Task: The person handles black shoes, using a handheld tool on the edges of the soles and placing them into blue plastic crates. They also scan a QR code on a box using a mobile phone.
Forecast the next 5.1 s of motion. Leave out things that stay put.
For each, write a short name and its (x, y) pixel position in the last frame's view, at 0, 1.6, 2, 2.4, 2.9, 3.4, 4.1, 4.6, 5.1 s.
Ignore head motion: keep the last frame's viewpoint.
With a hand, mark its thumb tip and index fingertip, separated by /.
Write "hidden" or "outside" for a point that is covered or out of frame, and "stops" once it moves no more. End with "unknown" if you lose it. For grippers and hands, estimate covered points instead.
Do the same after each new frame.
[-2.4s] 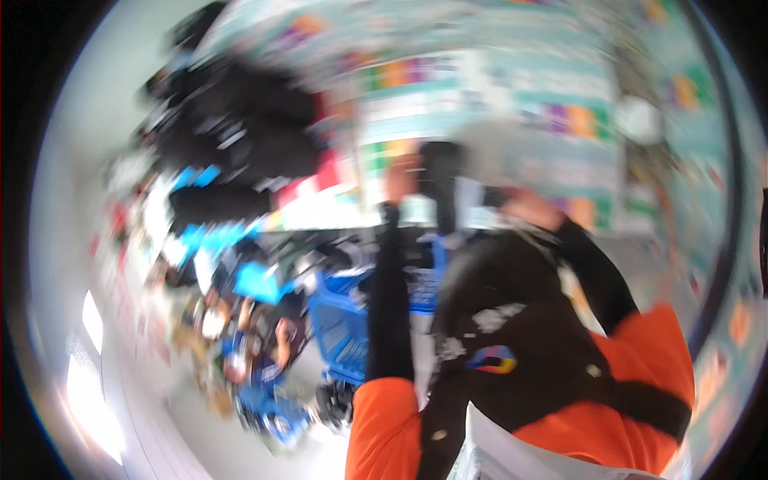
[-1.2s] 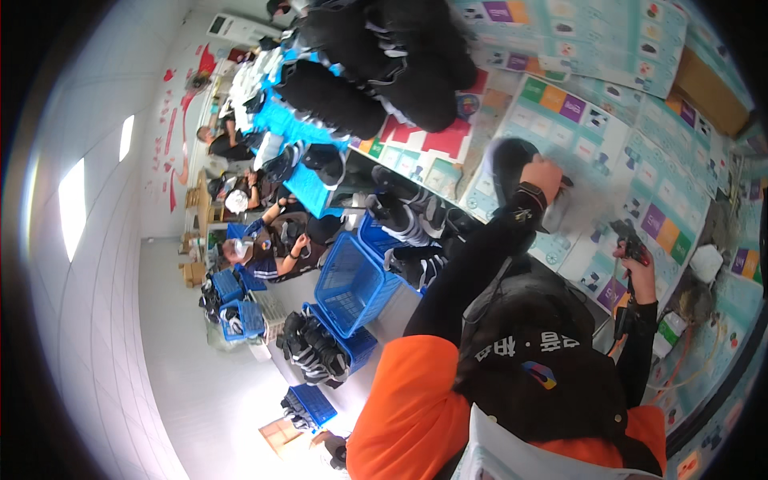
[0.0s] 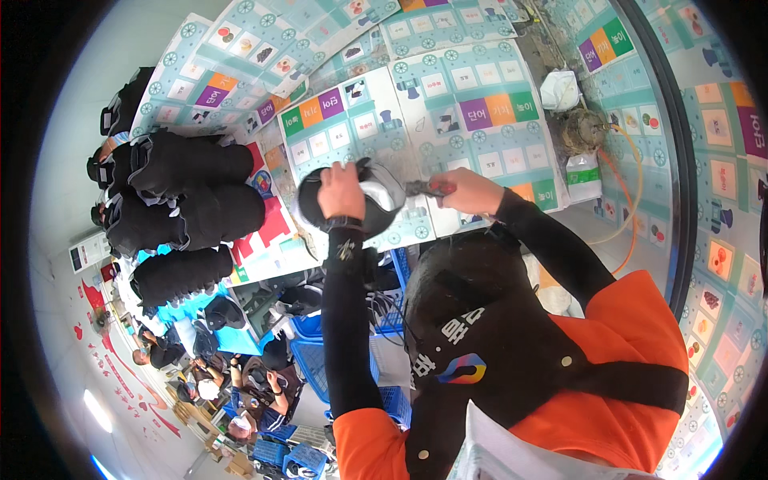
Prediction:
black shoe upper with grey lining: (352, 199) (359, 191) (316, 204) (319, 204) (350, 201) (353, 198) (351, 196) (350, 173) (339, 174)
steam spray gun with red handle: (428, 188) (423, 195) (450, 156) (446, 160) (479, 152) (479, 152) (466, 145) (456, 164) (461, 155)
left hand: (353, 177)/(350, 171) (383, 213)/(375, 209) (292, 246)/(276, 223) (294, 244)/(274, 223) (324, 252)/(303, 225) (306, 240)/(305, 225) (328, 230)/(303, 210) (309, 182)/(318, 182) (297, 186)/(303, 182)
right hand: (443, 198)/(436, 192) (437, 204)/(432, 200) (461, 179)/(450, 167) (456, 190)/(446, 178) (406, 177)/(414, 154) (394, 161)/(385, 171) (468, 169)/(474, 144) (457, 184)/(447, 177) (468, 177)/(461, 163)

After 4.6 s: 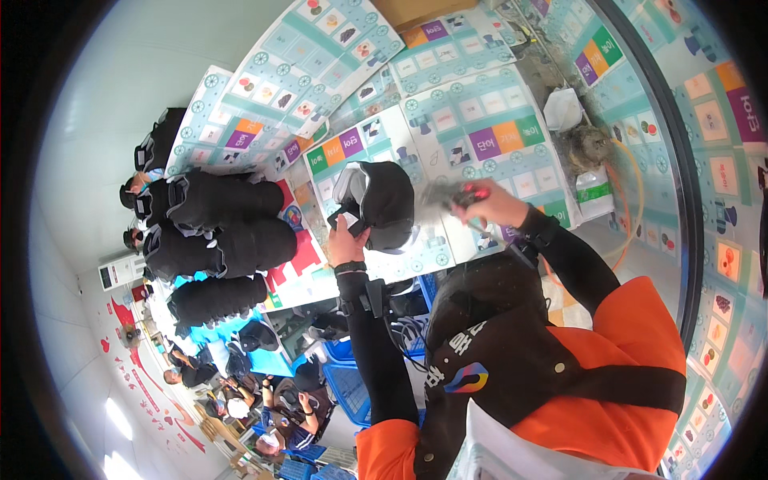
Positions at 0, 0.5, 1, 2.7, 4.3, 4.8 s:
black shoe upper with grey lining: (376, 205) (365, 206) (360, 210) (254, 340) (266, 351) (266, 351)
left hand: (336, 217)/(345, 215) (325, 220)/(331, 216) (320, 220)/(324, 216) (245, 399)/(239, 392) (486, 405)/(492, 409) (486, 405)/(489, 410)
right hand: (466, 214)/(458, 208) (475, 208)/(468, 195) (479, 194)/(472, 185) (430, 234)/(420, 229) (421, 380)/(421, 376) (430, 385)/(430, 381)

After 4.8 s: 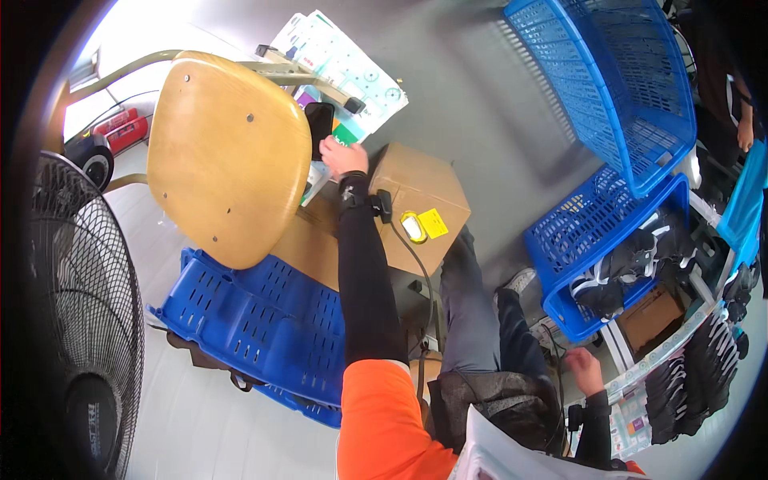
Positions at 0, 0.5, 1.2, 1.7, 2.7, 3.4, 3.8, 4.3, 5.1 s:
left hand: (347, 146)/(326, 139) (373, 194)/(354, 183) (375, 196)/(358, 185) (378, 205)/(355, 198) unknown
right hand: (572, 357)/(571, 353) (575, 355)/(573, 351) (576, 353)/(575, 348) (595, 346)/(595, 340) (618, 339)/(627, 325) (676, 389)/(704, 379) (674, 431)/(692, 428) (658, 426)/(663, 424) (638, 402)/(639, 400)

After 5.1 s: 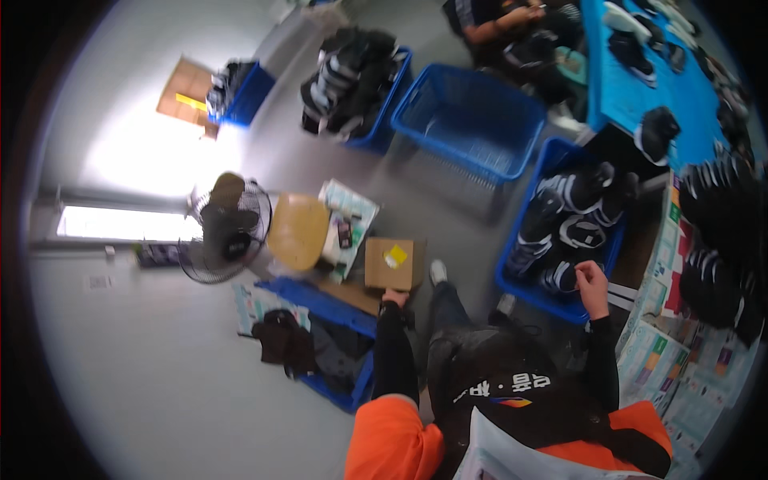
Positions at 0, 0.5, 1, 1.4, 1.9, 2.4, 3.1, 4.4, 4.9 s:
black smartphone: (344, 233) (344, 233) (342, 236) (349, 243) (349, 226) (343, 234) (407, 179) (530, 83) (557, 17)
left hand: (408, 294)/(395, 289) (359, 253)/(341, 257) (355, 247)/(335, 247) (356, 248)/(349, 260) (357, 240)/(363, 248) (348, 240)/(358, 243) (369, 252)/(363, 258) (376, 313)/(380, 316) (367, 292)/(364, 292)
right hand: (577, 272)/(576, 270) (501, 288)/(500, 287) (481, 272)/(480, 273) (425, 246)/(426, 245) (362, 240)/(365, 247) (358, 242)/(360, 253) (441, 178)/(430, 188) (535, 92)/(520, 93) (516, 219)/(519, 220)

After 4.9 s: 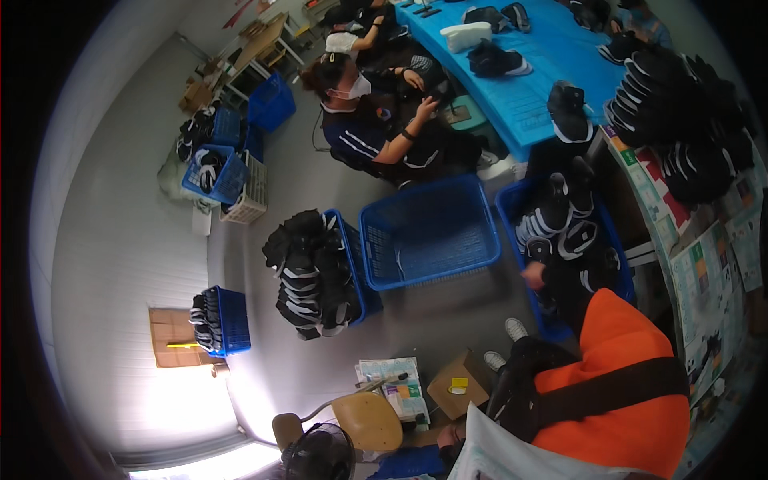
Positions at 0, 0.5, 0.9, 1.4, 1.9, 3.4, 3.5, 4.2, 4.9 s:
left hand: (458, 427)/(455, 427) (439, 388)/(443, 388) (455, 387)/(458, 387) (456, 397)/(459, 397) (486, 383)/(490, 385) (391, 366)/(420, 326) (392, 366)/(421, 327) (414, 357)/(441, 324) (423, 354)/(446, 324)
right hand: (523, 281)/(527, 279) (594, 320)/(593, 325) (609, 354)/(608, 359) (604, 329)/(604, 332) (619, 311)/(619, 316) (691, 264)/(677, 246) (690, 263)/(676, 246) (674, 262)/(666, 255) (666, 263)/(658, 256)

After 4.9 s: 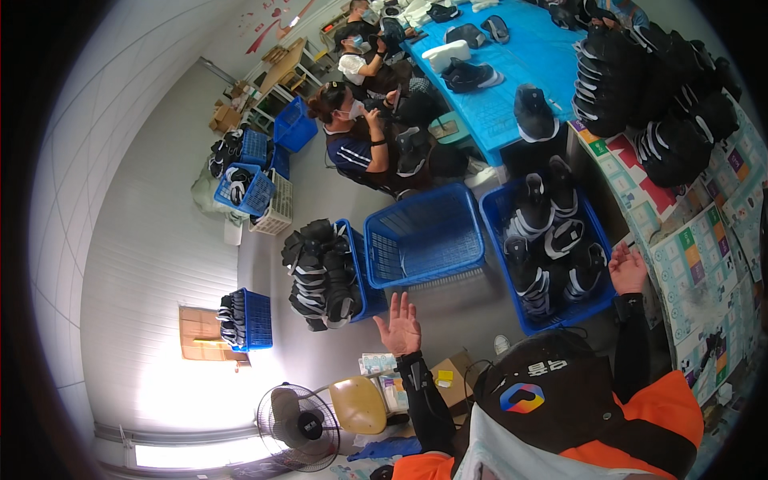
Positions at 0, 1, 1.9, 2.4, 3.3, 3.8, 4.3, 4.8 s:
left hand: (373, 317)/(395, 294) (387, 317)/(407, 299) (400, 312)/(415, 298) (376, 400)/(385, 409) (411, 258)/(416, 259) (405, 277)/(408, 277) stops
right hand: (633, 249)/(623, 241) (620, 256)/(611, 252) (615, 269)/(609, 267) (600, 291)/(595, 291) (554, 278)/(553, 281) (485, 253)/(485, 254) (483, 256)/(484, 259) (473, 251)/(475, 254)

